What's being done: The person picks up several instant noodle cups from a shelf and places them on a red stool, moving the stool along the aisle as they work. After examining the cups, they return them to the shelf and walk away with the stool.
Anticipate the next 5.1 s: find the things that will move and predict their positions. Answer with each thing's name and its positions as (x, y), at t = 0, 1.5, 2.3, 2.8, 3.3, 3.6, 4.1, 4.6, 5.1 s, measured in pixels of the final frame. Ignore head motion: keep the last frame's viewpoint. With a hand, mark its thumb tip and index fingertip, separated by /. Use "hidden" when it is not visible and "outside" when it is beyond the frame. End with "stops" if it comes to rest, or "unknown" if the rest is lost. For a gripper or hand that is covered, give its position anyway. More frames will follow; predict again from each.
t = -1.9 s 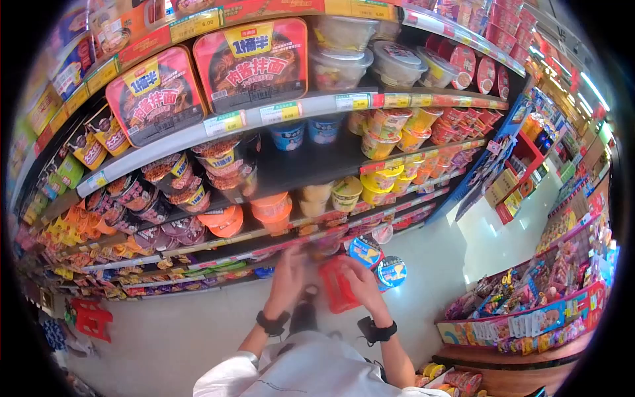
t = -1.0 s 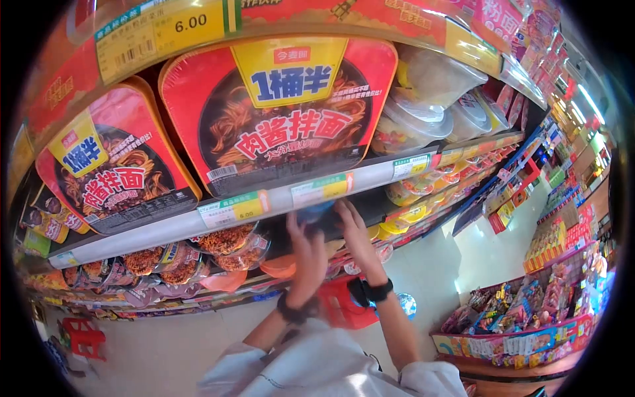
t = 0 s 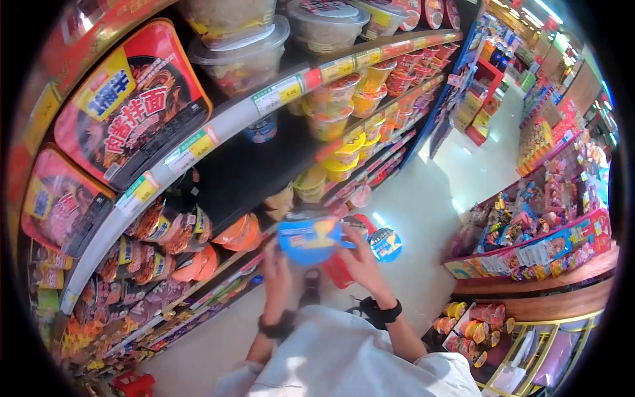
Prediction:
blue instant noodle cup: (310, 238) (356, 223) stops
blue instant noodle cup: (261, 129) hidden hidden hidden hidden hidden (248, 186) (319, 285) (352, 288)
left hand: (284, 251)/(283, 236) (338, 222)/(338, 215) (333, 224)/(331, 212) (309, 201)/(304, 186) (257, 142)/(258, 139) (253, 141)/(252, 135) (237, 201)/(219, 186) (294, 304)/(281, 286) (344, 291)/(338, 287)
right hand: (340, 246)/(344, 224) (375, 234)/(378, 232) (377, 235)/(383, 232) (361, 225)/(377, 217) (265, 128)/(273, 123) (269, 133)/(270, 128) (271, 181)/(278, 163) (340, 287)/(340, 261) (362, 285)/(360, 276)

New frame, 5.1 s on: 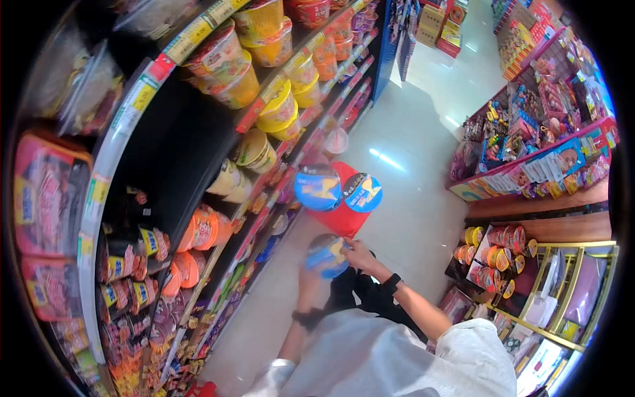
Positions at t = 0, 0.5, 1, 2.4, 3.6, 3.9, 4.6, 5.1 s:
blue instant noodle cup: (317, 188) (317, 188) (317, 188) (317, 188) (218, 221) (150, 194) hidden hidden
blue instant noodle cup: (326, 257) (339, 230) (347, 232) (342, 226) stops
left hand: (319, 262)/(314, 258) (327, 224)/(328, 220) (331, 235)/(332, 233) (285, 193)/(285, 188) (214, 260)/(197, 246) (158, 222)/(138, 216) (154, 183)/(151, 181) (198, 228)/(178, 213)
right hand: (340, 250)/(337, 238) (348, 228)/(352, 223) (354, 225)/(354, 226) (346, 199)/(352, 188) (250, 230)/(244, 190) (162, 189)/(161, 160) (162, 162)/(163, 153) (219, 222)/(217, 211)

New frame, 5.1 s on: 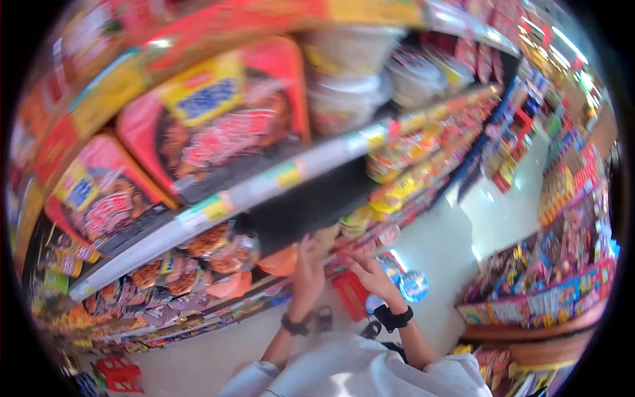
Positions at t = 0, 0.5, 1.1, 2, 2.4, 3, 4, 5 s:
blue instant noodle cup: (413, 286) (413, 286) (414, 285) (369, 265) (307, 193) hidden (291, 169) (291, 169)
left hand: (317, 258)/(306, 236) (372, 302)/(372, 294) (395, 293)/(391, 291) (343, 296)/(328, 277) (292, 216)/(268, 195) (277, 183)/(276, 180) (364, 298)/(353, 283) (360, 261)/(362, 249)
right hand: (349, 264)/(344, 253) (438, 294)/(435, 292) (426, 292)/(426, 284) (393, 288)/(398, 256) (328, 215)/(334, 171) (291, 173)/(288, 165) (410, 297)/(405, 285) (415, 266)/(411, 254)

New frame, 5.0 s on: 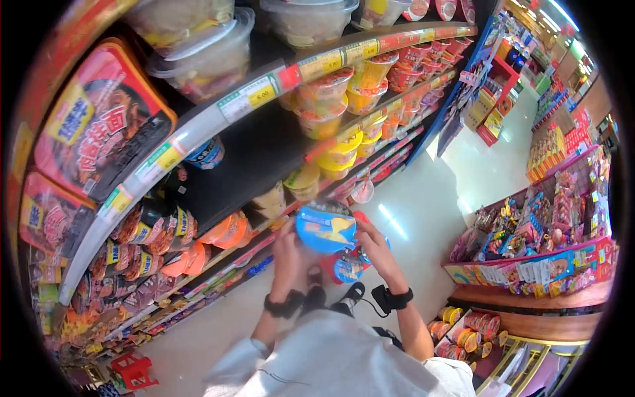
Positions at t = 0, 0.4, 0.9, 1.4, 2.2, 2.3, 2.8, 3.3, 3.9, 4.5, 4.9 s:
blue instant noodle cup: (326, 228) (248, 222) (203, 193) (212, 187) stops
left hand: (290, 232)/(295, 217) (230, 265)/(202, 234) (210, 225)/(182, 213) (208, 223)/(186, 206) (213, 235)/(194, 216) (212, 237)/(192, 218) (241, 269)/(219, 249) (306, 338)/(301, 325) (348, 326)/(348, 320) (374, 323)/(373, 317) (334, 294)/(331, 291)
right hand: (357, 235)/(354, 221) (301, 235)/(288, 200) (218, 174)/(224, 161) (229, 165)/(234, 154) (214, 175)/(220, 159) (212, 174)/(220, 162) (275, 206)/(262, 192) (415, 253)/(410, 246) (413, 294)/(411, 299) (387, 284)/(385, 287) (370, 274)/(369, 268)

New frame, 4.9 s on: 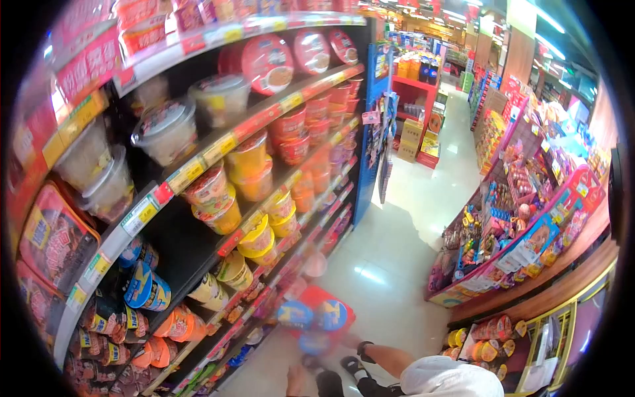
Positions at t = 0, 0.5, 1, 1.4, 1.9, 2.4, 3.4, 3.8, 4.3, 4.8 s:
blue instant noodle cup: (315, 342) (315, 342) (311, 340) (318, 352) (328, 358) outside outside (163, 377) (123, 287) (128, 285)
left hand: (302, 367)/(300, 365) (293, 338)/(291, 337) (303, 336)/(300, 333) (313, 352)/(308, 350) (321, 382)/(307, 377) outside outside outside (122, 313)/(96, 301) (142, 349)/(120, 333)
right hand: (335, 339)/(334, 334) (331, 339)/(335, 336) (320, 338)/(324, 336) (329, 347)/(330, 340) (357, 360)/(337, 335) outside/(312, 374) outside (189, 391)/(173, 364) (131, 302)/(125, 275) (130, 293)/(128, 259)

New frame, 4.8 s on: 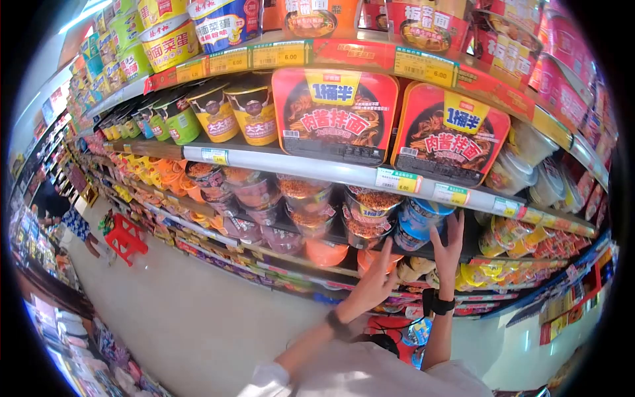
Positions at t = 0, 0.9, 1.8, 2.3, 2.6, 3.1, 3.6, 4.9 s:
blue instant noodle cup: (431, 356) (431, 356) (431, 356) (432, 354) (441, 354) (503, 341) (500, 274) (479, 261)
left hand: (396, 271)/(388, 240) (347, 395)/(355, 384) (417, 388)/(419, 382) (424, 357)/(422, 348) (435, 361)/(431, 355) (481, 353)/(475, 343) (481, 287)/(469, 272) outside
right hand: (434, 229)/(459, 210) (414, 386)/(413, 374) (501, 367)/(500, 361) (440, 355)/(442, 347) (445, 362)/(447, 350) (503, 354)/(512, 324) (501, 287)/(504, 260) unknown

